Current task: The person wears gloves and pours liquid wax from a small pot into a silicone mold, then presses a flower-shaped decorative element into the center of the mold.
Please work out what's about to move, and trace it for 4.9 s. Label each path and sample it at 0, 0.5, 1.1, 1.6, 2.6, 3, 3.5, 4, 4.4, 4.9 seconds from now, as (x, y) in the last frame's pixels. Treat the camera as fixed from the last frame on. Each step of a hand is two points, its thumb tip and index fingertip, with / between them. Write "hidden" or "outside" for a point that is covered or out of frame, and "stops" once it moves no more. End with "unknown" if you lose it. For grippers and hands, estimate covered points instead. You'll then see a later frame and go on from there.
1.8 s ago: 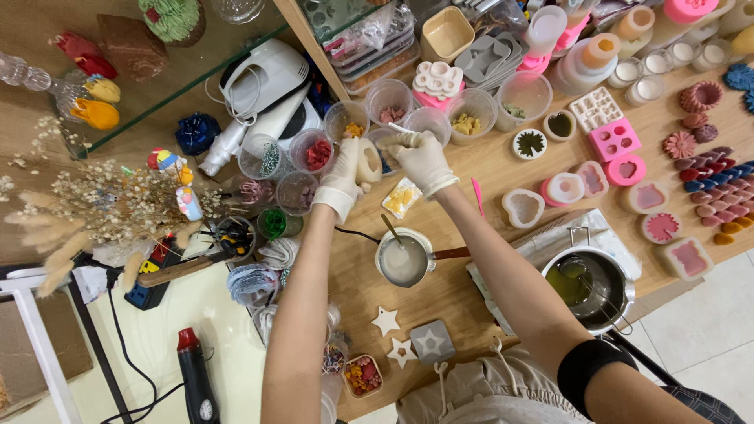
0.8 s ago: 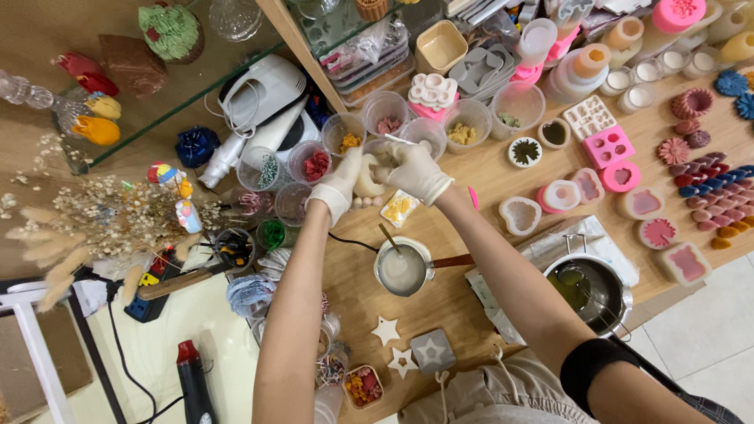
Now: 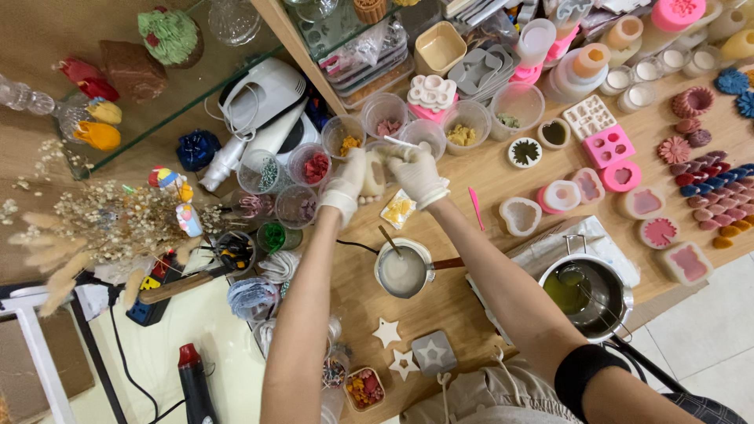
left hand: (360, 145)/(377, 173) (366, 143)/(372, 160) (345, 143)/(365, 155) (373, 146)/(382, 169) (372, 153)/(381, 178) (356, 146)/(369, 168) (366, 142)/(367, 152) (369, 145)/(371, 155) (356, 133)/(369, 148) (361, 136)/(376, 156)
right hand: (389, 160)/(380, 151) (389, 166)/(389, 163) (396, 149)/(387, 141) (382, 173)/(376, 154) (383, 174)/(386, 170) (372, 175)/(371, 166) (372, 167)/(371, 155) (375, 166)/(376, 159) (378, 160)/(377, 148) (386, 159)/(380, 156)

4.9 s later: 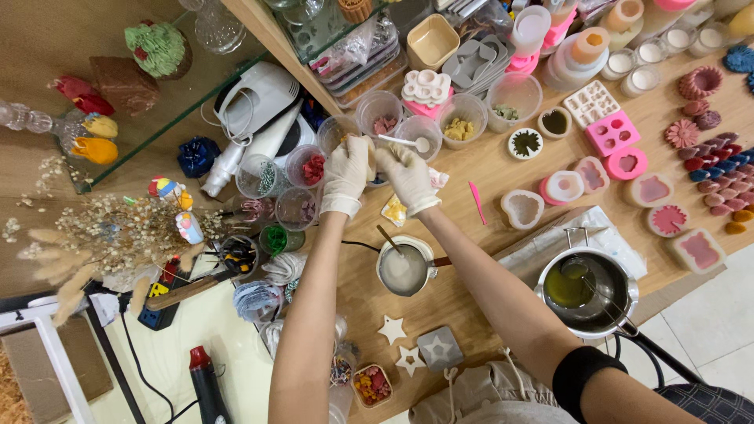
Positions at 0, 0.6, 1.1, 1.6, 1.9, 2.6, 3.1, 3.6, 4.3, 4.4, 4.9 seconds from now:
round cream silicone mold: (368, 159) (370, 162) (376, 160) (374, 163) (384, 167) (356, 176) (351, 242) (341, 288) (327, 341) (317, 353) (295, 366)
left hand: (355, 134)/(371, 152) (355, 129)/(371, 151) (363, 129)/(382, 156) (350, 129)/(374, 154) (363, 134)/(390, 160) (323, 156)/(374, 135) (283, 231)/(322, 205) (305, 295)/(339, 247) (287, 339)/(309, 300) (269, 350)/(299, 310) (253, 362)/(292, 325)
right hand: (381, 155)/(376, 152) (380, 156)/(374, 149) (386, 156)/(383, 140) (424, 140)/(391, 146) (432, 144)/(404, 143) (465, 112)/(455, 104) (488, 166)/(472, 153) (400, 301)/(396, 286) (339, 369)/(327, 370) (333, 376)/(322, 373) (308, 377)/(299, 363)

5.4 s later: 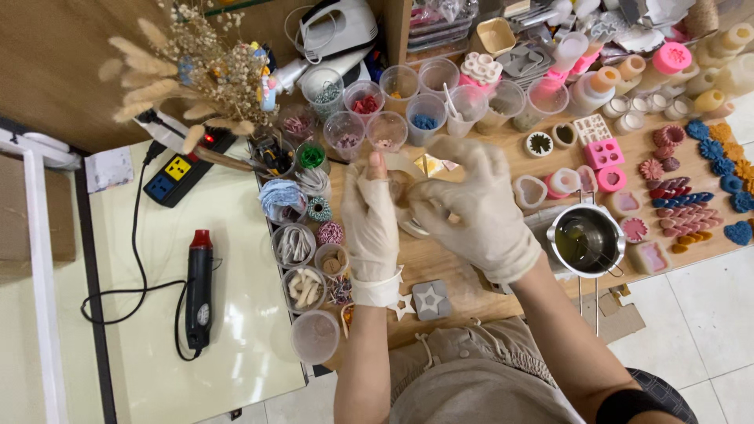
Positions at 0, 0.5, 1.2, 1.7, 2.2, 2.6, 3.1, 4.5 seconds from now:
round cream silicone mold: (397, 186) (406, 173) (400, 173) (402, 166) (405, 176) (398, 151) (406, 165) (396, 156)
left hand: (374, 157)/(375, 157) (391, 152)/(397, 149) (380, 143)/(386, 149) (366, 153)/(399, 136) (367, 178)/(401, 141) (359, 152)/(378, 116) (369, 136)/(400, 137) (395, 116)/(392, 122)
right hand: (419, 211)/(417, 195) (421, 198)/(416, 179) (410, 196)/(404, 179) (434, 183)/(420, 175) (474, 194)/(492, 176) (443, 177)/(444, 147) (435, 156)/(423, 139) (410, 181)/(413, 154)

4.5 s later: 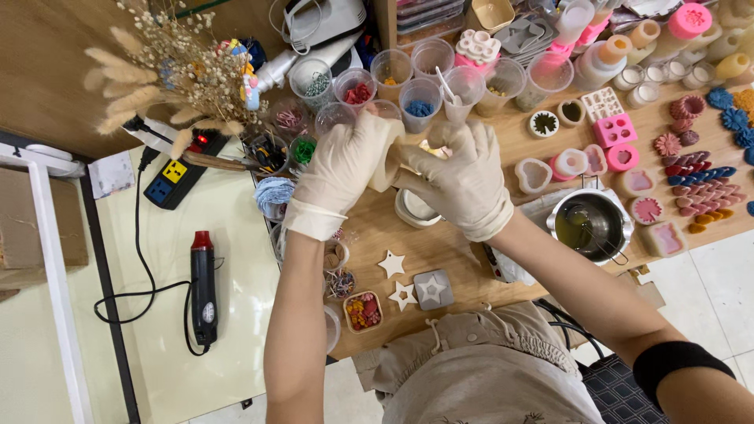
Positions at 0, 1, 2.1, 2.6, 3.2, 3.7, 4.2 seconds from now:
round cream silicone mold: (384, 155) (389, 168) (391, 172) (405, 174) (407, 203) (445, 242) (459, 253)
left hand: (380, 115)/(380, 120) (386, 142)/(385, 122) (388, 152)/(387, 132) (400, 157)/(402, 152) (414, 179)/(406, 179) (421, 189)/(485, 228) (448, 224)/(466, 226)
right hand: (399, 181)/(401, 154) (418, 187)/(456, 183) (411, 204)/(438, 206) (409, 211)/(425, 219) (415, 212)/(424, 223) (552, 260)/(590, 253) (626, 261)/(655, 245)

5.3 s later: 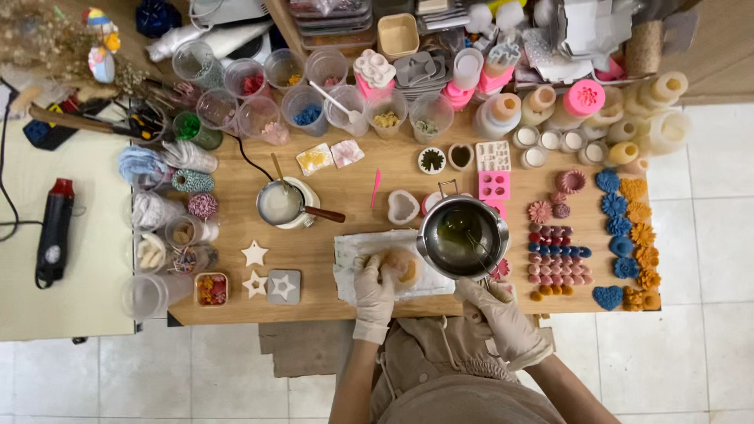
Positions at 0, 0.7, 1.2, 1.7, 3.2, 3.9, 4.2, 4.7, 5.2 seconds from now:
steel melting pot with wire handle: (463, 237) (378, 265) (361, 280) (341, 266) (390, 265) (398, 261) (398, 260) (391, 249) (389, 235)
small metal ladle: (458, 223) (458, 223) (458, 223) (458, 223) (406, 227) (406, 233) (404, 224) (406, 223) (400, 215)
left hand: (387, 261)/(382, 250) (398, 324)/(405, 313) (376, 348)/(369, 338) (360, 326)/(362, 304) (380, 327)/(393, 309) (400, 324)/(397, 310) (396, 320)/(396, 310) (389, 310)/(386, 302) (390, 294)/(383, 288)
right hand: (465, 286)/(466, 303) (415, 304)/(388, 328) (382, 329)/(372, 317) (393, 334)/(387, 353) (407, 321)/(394, 298) (412, 253)/(405, 236) (411, 260)/(402, 247) (419, 239)/(416, 232) (419, 220)/(415, 220)

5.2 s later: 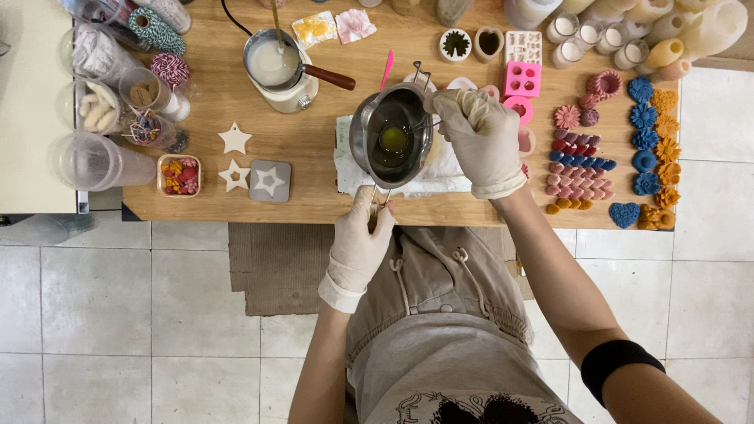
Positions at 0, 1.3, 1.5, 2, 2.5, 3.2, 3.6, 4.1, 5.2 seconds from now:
steel melting pot with wire handle: (392, 137) (370, 120) (370, 119) (369, 119) (374, 118) (396, 122) (393, 123) (376, 119) (374, 116)
small metal ladle: (394, 140) (426, 136) (430, 132) (429, 129) (428, 129) (400, 134) (406, 131) (420, 131) (425, 122)
left hand: (391, 206)/(383, 200) (370, 189)/(363, 187) (369, 188)/(362, 185) (371, 188)/(365, 184) (372, 188)/(365, 181) (388, 193)/(384, 184) (387, 192)/(381, 181) (375, 187)/(366, 181) (375, 184)/(366, 181)
right hand: (441, 101)/(433, 104) (464, 104)/(459, 101) (460, 108)/(459, 98) (448, 141)/(443, 130) (464, 115)/(460, 107) (438, 101)/(433, 100) (444, 94)/(439, 95) (462, 93)/(455, 97) (465, 110)/(462, 101)

